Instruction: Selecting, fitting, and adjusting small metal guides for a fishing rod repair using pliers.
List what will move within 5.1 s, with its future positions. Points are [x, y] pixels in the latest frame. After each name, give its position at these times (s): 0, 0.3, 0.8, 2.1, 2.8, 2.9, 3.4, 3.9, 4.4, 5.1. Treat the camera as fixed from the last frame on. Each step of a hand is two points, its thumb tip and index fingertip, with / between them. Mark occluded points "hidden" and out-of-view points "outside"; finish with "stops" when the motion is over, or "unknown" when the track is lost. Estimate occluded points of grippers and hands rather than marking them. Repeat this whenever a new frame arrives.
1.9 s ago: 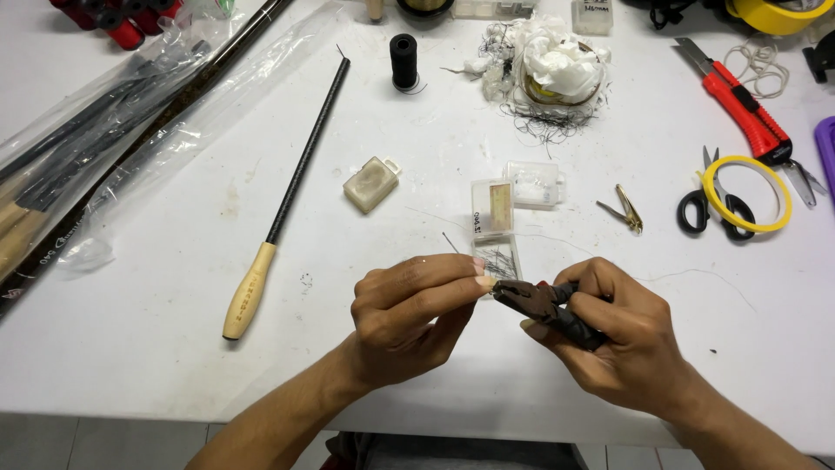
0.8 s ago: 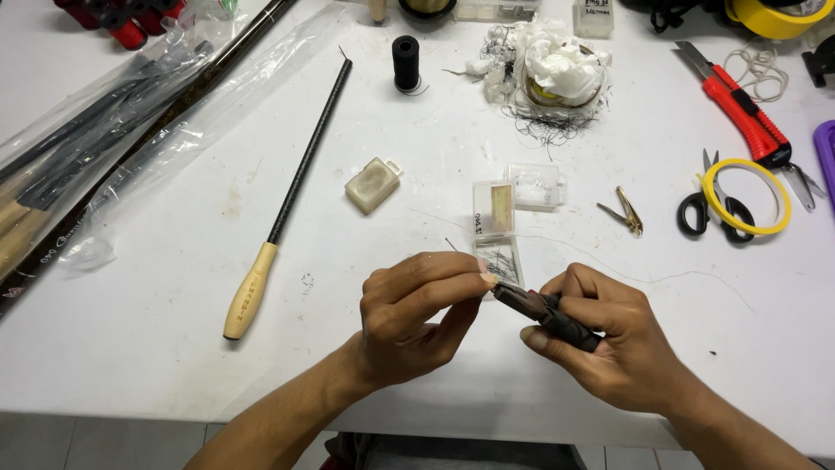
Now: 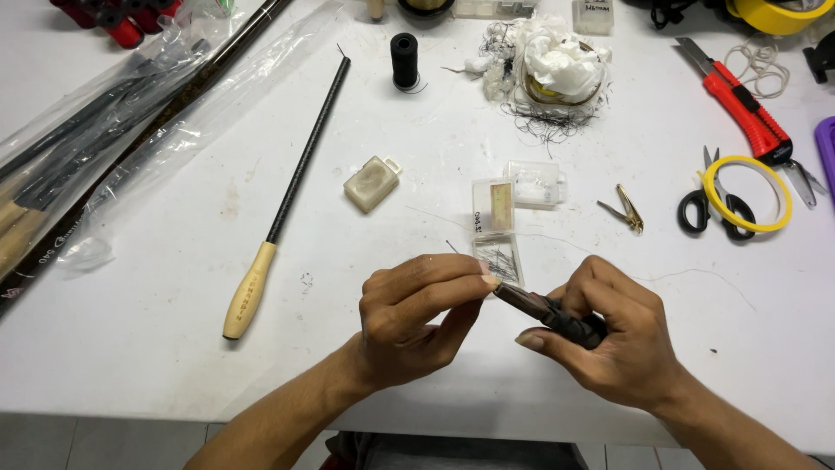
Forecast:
black-handled pliers: [544, 309] [542, 309] [548, 310] [502, 320] [523, 277] [535, 270] [552, 273] [540, 294] [550, 289] [548, 290]
small beige plastic case: [370, 183] [370, 183] [370, 183] [455, 289] [402, 202] [384, 195] [365, 207] stops
long thin metal needle: [454, 248] [449, 242] hidden [408, 282] stops
left hand: [478, 278]/[490, 284] [478, 274]/[494, 279] [446, 244]/[431, 230] [464, 270]/[496, 259] [413, 196]/[403, 172] [391, 193]/[377, 171] [492, 257]/[475, 216] [491, 275]/[500, 261] [494, 292]/[494, 279] [485, 286]/[495, 281]
right hand: [522, 337]/[579, 329] [563, 323]/[539, 319] [569, 319]/[549, 312] [515, 329]/[509, 324] [528, 290]/[526, 291] [542, 284]/[538, 276] [538, 297]/[588, 301] [527, 317]/[575, 339] [523, 298]/[573, 311] [526, 298]/[576, 315]

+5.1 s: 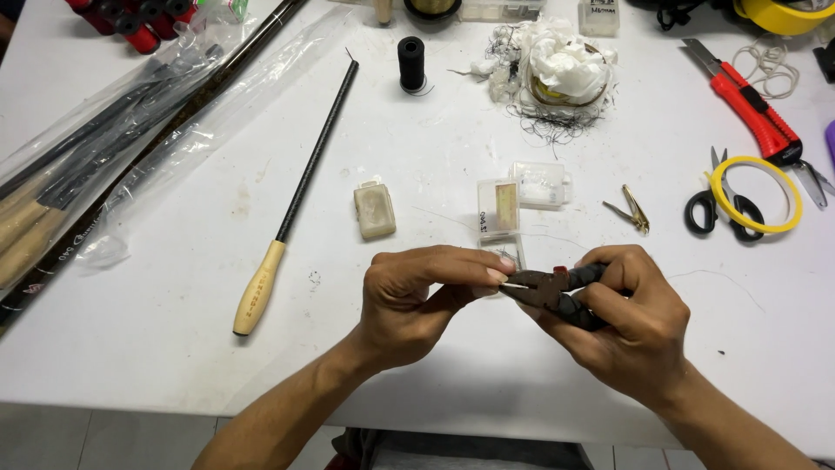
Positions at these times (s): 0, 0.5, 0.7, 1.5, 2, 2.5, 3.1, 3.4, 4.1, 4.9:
black-handled pliers: [552, 290] [552, 291] [577, 271] [588, 249] [499, 337] [479, 325] [520, 327] stops
long thin metal needle: [413, 282] [413, 282] [413, 282] [413, 282] [413, 282] [458, 261] [457, 264] [457, 265] [480, 242] [527, 265]
tiny wire guide: hidden hidden hidden hidden hidden hidden hidden hidden [522, 239] [540, 255]
left hand: [487, 283]/[497, 278] [489, 278]/[495, 272] [448, 203]/[449, 200] [455, 168]/[460, 168] [457, 244]/[435, 238] [449, 265]/[443, 262] [447, 265]/[440, 266] [446, 265]/[439, 265] [475, 246]/[468, 250] [521, 277]/[525, 262]
right hand: [529, 297]/[579, 314] [533, 300]/[576, 310] [551, 279]/[584, 291] [559, 263]/[594, 271] [508, 353]/[537, 337] [503, 315]/[512, 307] [508, 253]/[507, 241] [507, 252]/[508, 244] [531, 243]/[536, 242] [543, 271]/[565, 277]

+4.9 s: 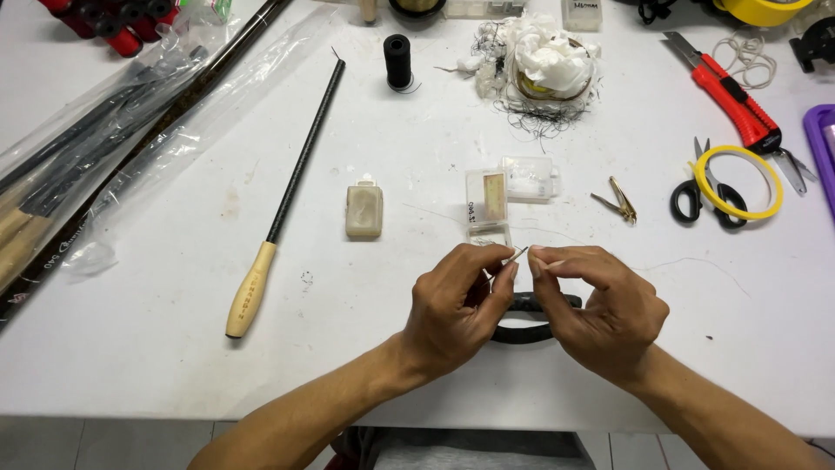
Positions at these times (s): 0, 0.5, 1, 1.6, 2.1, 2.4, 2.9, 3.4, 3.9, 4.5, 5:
black-handled pliers: [511, 317] [511, 317] [511, 317] [511, 317] [511, 317] [511, 317] [511, 317] [511, 317] [511, 317] [476, 327] [539, 273]
long thin metal needle: [514, 257] [523, 257] [510, 243] [499, 238] hidden hidden hidden hidden hidden [484, 234] [414, 295]
tiny wire guide: [528, 248] [522, 241] [515, 235] [504, 231] [536, 293] hidden hidden hidden hidden hidden hidden
left hand: [510, 270]/[514, 255] [513, 266]/[528, 250] [503, 256]/[510, 232] [489, 247]/[499, 229] [510, 293]/[530, 281] [512, 295]/[531, 279] [499, 282]/[527, 270] [511, 290]/[535, 279] [483, 266]/[490, 250] [465, 255]/[472, 237] [452, 260]/[459, 244]
right hand: [531, 264]/[553, 269] [528, 268]/[547, 270] [550, 267]/[559, 258] [553, 261]/[558, 251] [539, 300]/[528, 266] [534, 293]/[525, 269] [536, 281]/[524, 268] [535, 280]/[523, 284] [512, 297]/[508, 284] [483, 344]/[482, 307] [532, 323]/[571, 264]

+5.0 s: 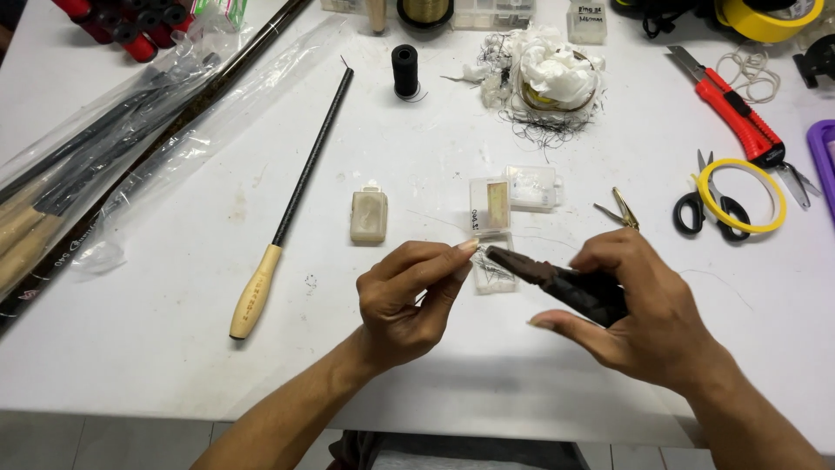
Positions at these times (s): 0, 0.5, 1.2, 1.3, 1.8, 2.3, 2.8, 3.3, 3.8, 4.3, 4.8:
black-handled pliers: [548, 277] [546, 289] [548, 296] [546, 296] [532, 289] [537, 304] [538, 304] [527, 297] [531, 305] [533, 305] [542, 303]
long thin metal needle: [424, 295] hidden hidden hidden hidden [440, 246] [438, 250] [433, 256] [439, 253] [440, 255] [448, 279]
tiny wire guide: hidden [496, 268] [493, 272] [492, 273] [489, 276] [487, 278] [485, 279] [482, 281] hidden hidden hidden
left hand: [460, 263]/[467, 247] [461, 281]/[480, 272] [469, 284]/[485, 278] [469, 284]/[485, 276] [474, 274]/[480, 273] [472, 281]/[483, 284] [472, 280]/[483, 285] [467, 277]/[471, 281] [472, 280]/[480, 284] [474, 281]/[481, 283] [480, 273]/[488, 270]
right hand: [538, 329]/[578, 270] [544, 321]/[593, 320] [556, 303]/[598, 316] [558, 298]/[602, 318] [546, 300]/[599, 320] [538, 335]/[575, 341] [535, 330]/[575, 335] [529, 320]/[586, 330] [530, 335]/[571, 342] [544, 335]/[553, 294] [570, 313]/[546, 314]

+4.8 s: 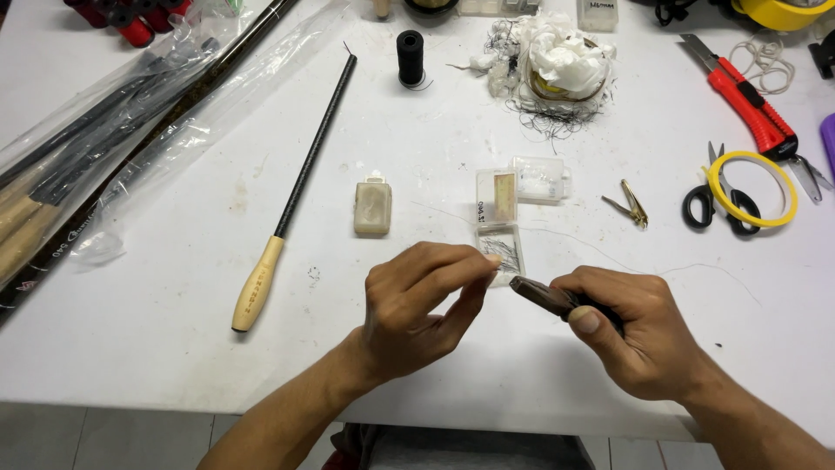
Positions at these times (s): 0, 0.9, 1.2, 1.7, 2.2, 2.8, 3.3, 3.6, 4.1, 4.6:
black-handled pliers: [556, 302] [548, 265] [537, 268] [508, 309] [530, 300] [566, 249] [546, 273] [537, 286] [541, 278] [546, 273]
small beige plastic case: [372, 208] [375, 201] [379, 194] [450, 285] [493, 265] [395, 222] stops
long thin metal needle: [456, 276] [469, 324] stops
left hand: [486, 268]/[495, 265] [403, 199]/[359, 167] [400, 195]/[384, 167] [452, 265]/[486, 253] [493, 268]/[485, 243] [446, 203]/[425, 172] [495, 258]/[493, 234] [484, 259]/[492, 250] [484, 273]/[486, 262] [481, 267]/[480, 257]
right hand: [578, 310]/[552, 310] [560, 269]/[543, 273] [543, 267]/[535, 280] [514, 309]/[513, 319] [499, 296]/[513, 307] [545, 275]/[598, 251] [528, 294]/[583, 315] [523, 312]/[557, 337] [527, 297]/[573, 312] [544, 263]/[598, 310]

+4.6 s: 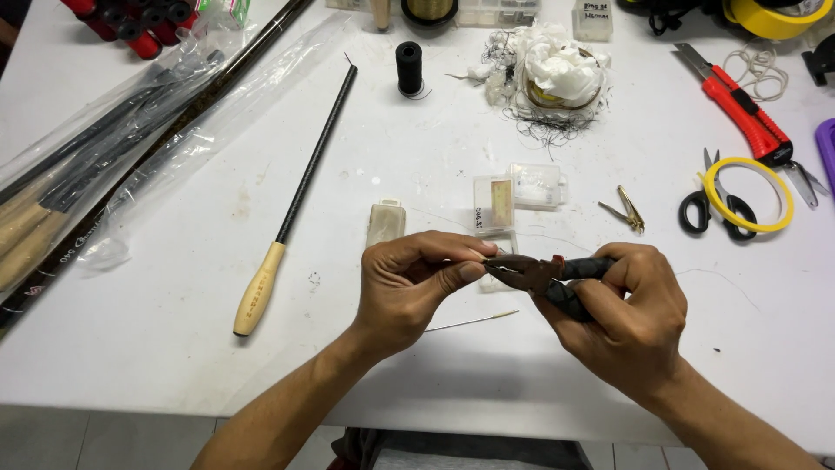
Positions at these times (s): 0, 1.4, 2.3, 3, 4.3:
black-handled pliers: [543, 277] [555, 260] [529, 295] [555, 288] [520, 304]
long thin metal needle: [463, 324] [463, 324] [463, 324] [490, 336] [493, 353]
left hand: [477, 271]/[476, 261] [453, 215]/[454, 213] [447, 187]/[441, 187] [470, 332]/[458, 336] [478, 340]/[471, 347]
right hand: [541, 267]/[594, 314] [539, 273]/[582, 292] [535, 320]/[577, 314] [573, 318]/[603, 317] [495, 268]/[503, 256]

